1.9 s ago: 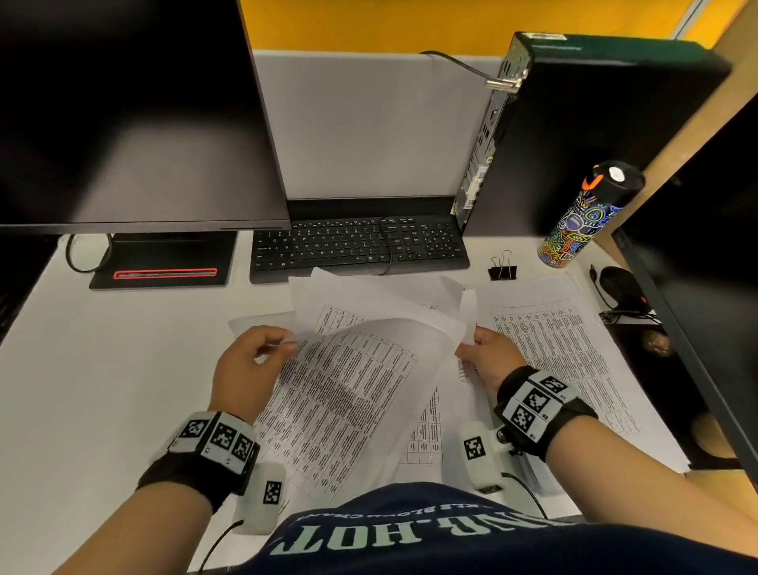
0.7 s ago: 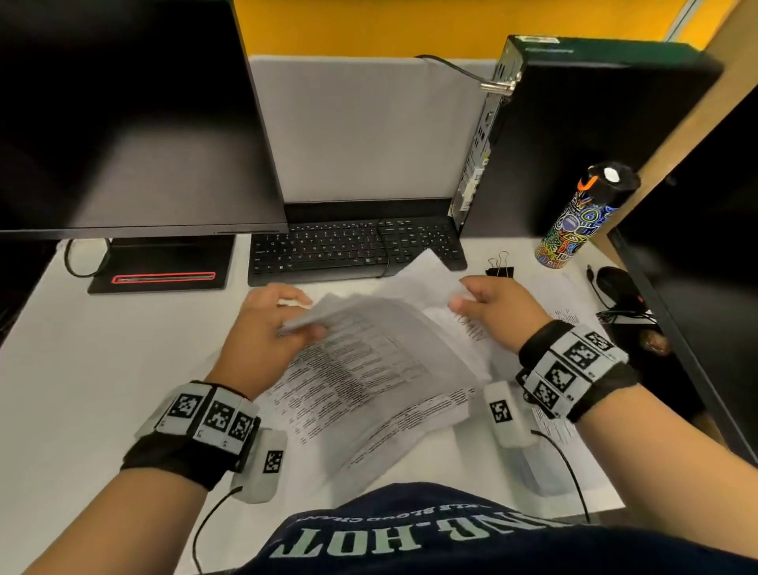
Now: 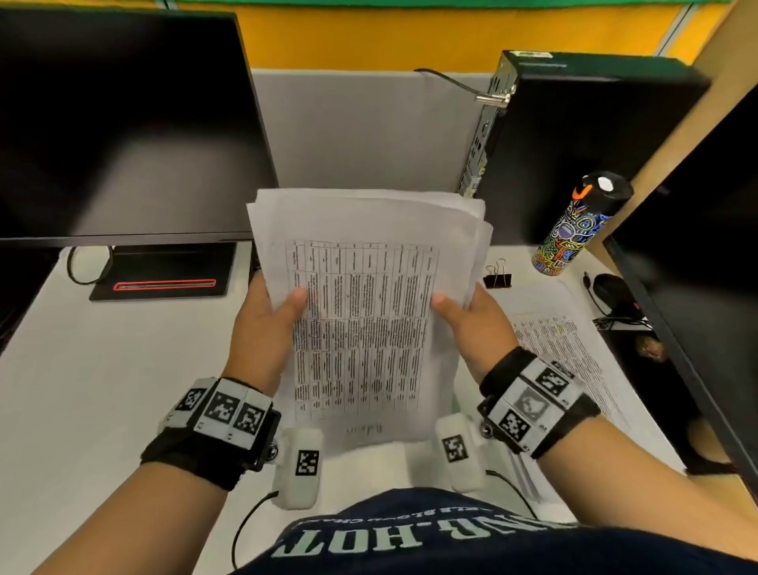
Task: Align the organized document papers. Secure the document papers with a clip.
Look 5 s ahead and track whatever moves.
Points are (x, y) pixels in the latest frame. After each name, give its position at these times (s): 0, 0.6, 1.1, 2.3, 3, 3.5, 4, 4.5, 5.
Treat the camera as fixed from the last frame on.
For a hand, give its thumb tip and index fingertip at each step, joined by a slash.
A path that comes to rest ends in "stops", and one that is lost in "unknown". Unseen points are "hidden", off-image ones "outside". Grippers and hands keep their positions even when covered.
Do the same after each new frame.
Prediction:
printed paper stack marked Admin: (365, 318) (362, 293) (363, 295) (498, 335) (546, 388) (540, 382) (512, 367) (476, 298) (418, 297)
left hand: (300, 286)/(296, 257) (312, 304)/(271, 260) (289, 294)/(289, 266) (444, 334)/(446, 346) (506, 379)/(479, 380) (499, 371)/(498, 381) (472, 346)/(458, 336) (417, 295)/(419, 271) (378, 303)/(338, 258)
right hand: (432, 292)/(429, 269) (406, 304)/(411, 277) (419, 290)/(421, 265) (593, 347)/(587, 322) (623, 390)/(629, 367) (597, 381)/(626, 381) (574, 373)/(583, 375) (540, 289)/(535, 271) (474, 302)/(489, 266)

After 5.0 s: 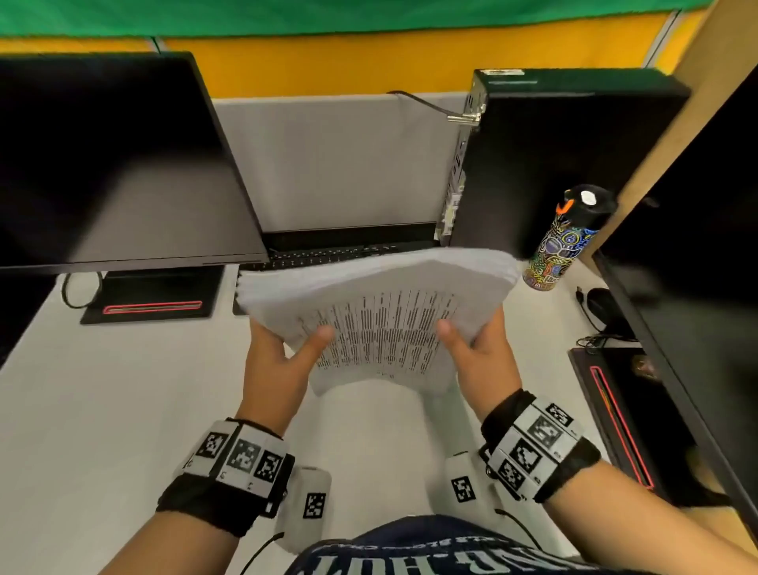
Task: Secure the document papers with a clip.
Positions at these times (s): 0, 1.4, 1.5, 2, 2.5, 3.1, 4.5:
printed paper stack marked Admin: (379, 322) (363, 349) (367, 375) (364, 413) stops
black binder clip: (485, 296) (485, 296) (485, 296) (485, 296) (485, 296) (480, 298) (439, 263)
left hand: (332, 331)/(297, 285) (285, 287)/(291, 269) (296, 307)/(302, 296) (310, 361)/(306, 352) (314, 350)/(319, 340) (314, 351)/(320, 338) (312, 357)/(319, 344)
right hand: (440, 326)/(455, 289) (442, 266)/(438, 251) (433, 287)/(426, 276) (419, 339)/(415, 334) (455, 323)/(450, 306) (486, 285)/(489, 286) (436, 269)/(444, 227)

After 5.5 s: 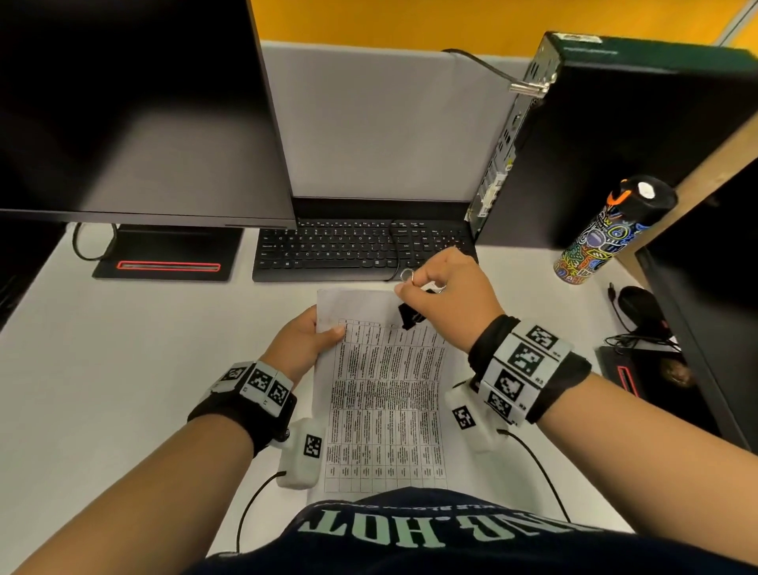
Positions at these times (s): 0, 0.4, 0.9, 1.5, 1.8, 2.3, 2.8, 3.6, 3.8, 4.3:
black binder clip: (411, 312) (386, 323) (367, 322) (362, 317) (395, 288) (394, 282) (402, 300) (400, 308) (399, 304) (393, 308)
left hand: (343, 327)/(349, 312) (348, 321)/(323, 254) (375, 339)/(374, 324) (365, 327)/(367, 319) (361, 335)/(367, 318) (363, 335)/(351, 268) (364, 341)/(360, 290) (354, 344)/(344, 294) (352, 344)/(341, 297) (344, 347)/(344, 319)
right hand: (398, 285)/(406, 297) (378, 299)/(386, 297) (375, 281)/(379, 292) (368, 322)/(370, 291) (399, 287)/(402, 267) (395, 281)/(400, 255) (397, 297)/(401, 276) (403, 310)/(397, 281) (395, 278)/(388, 251) (401, 325)/(383, 278)

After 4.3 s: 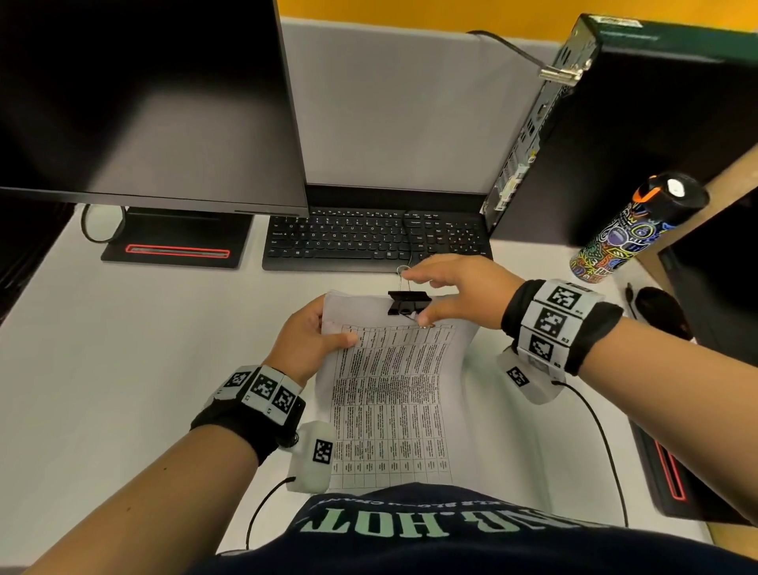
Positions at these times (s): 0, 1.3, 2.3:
black binder clip: (409, 303) (415, 311) (394, 272)
left hand: (356, 340)/(357, 312) (367, 344)/(365, 317) (343, 319)/(346, 302)
right hand: (416, 321)/(398, 271) (405, 345)/(403, 315) (462, 364)/(455, 351)

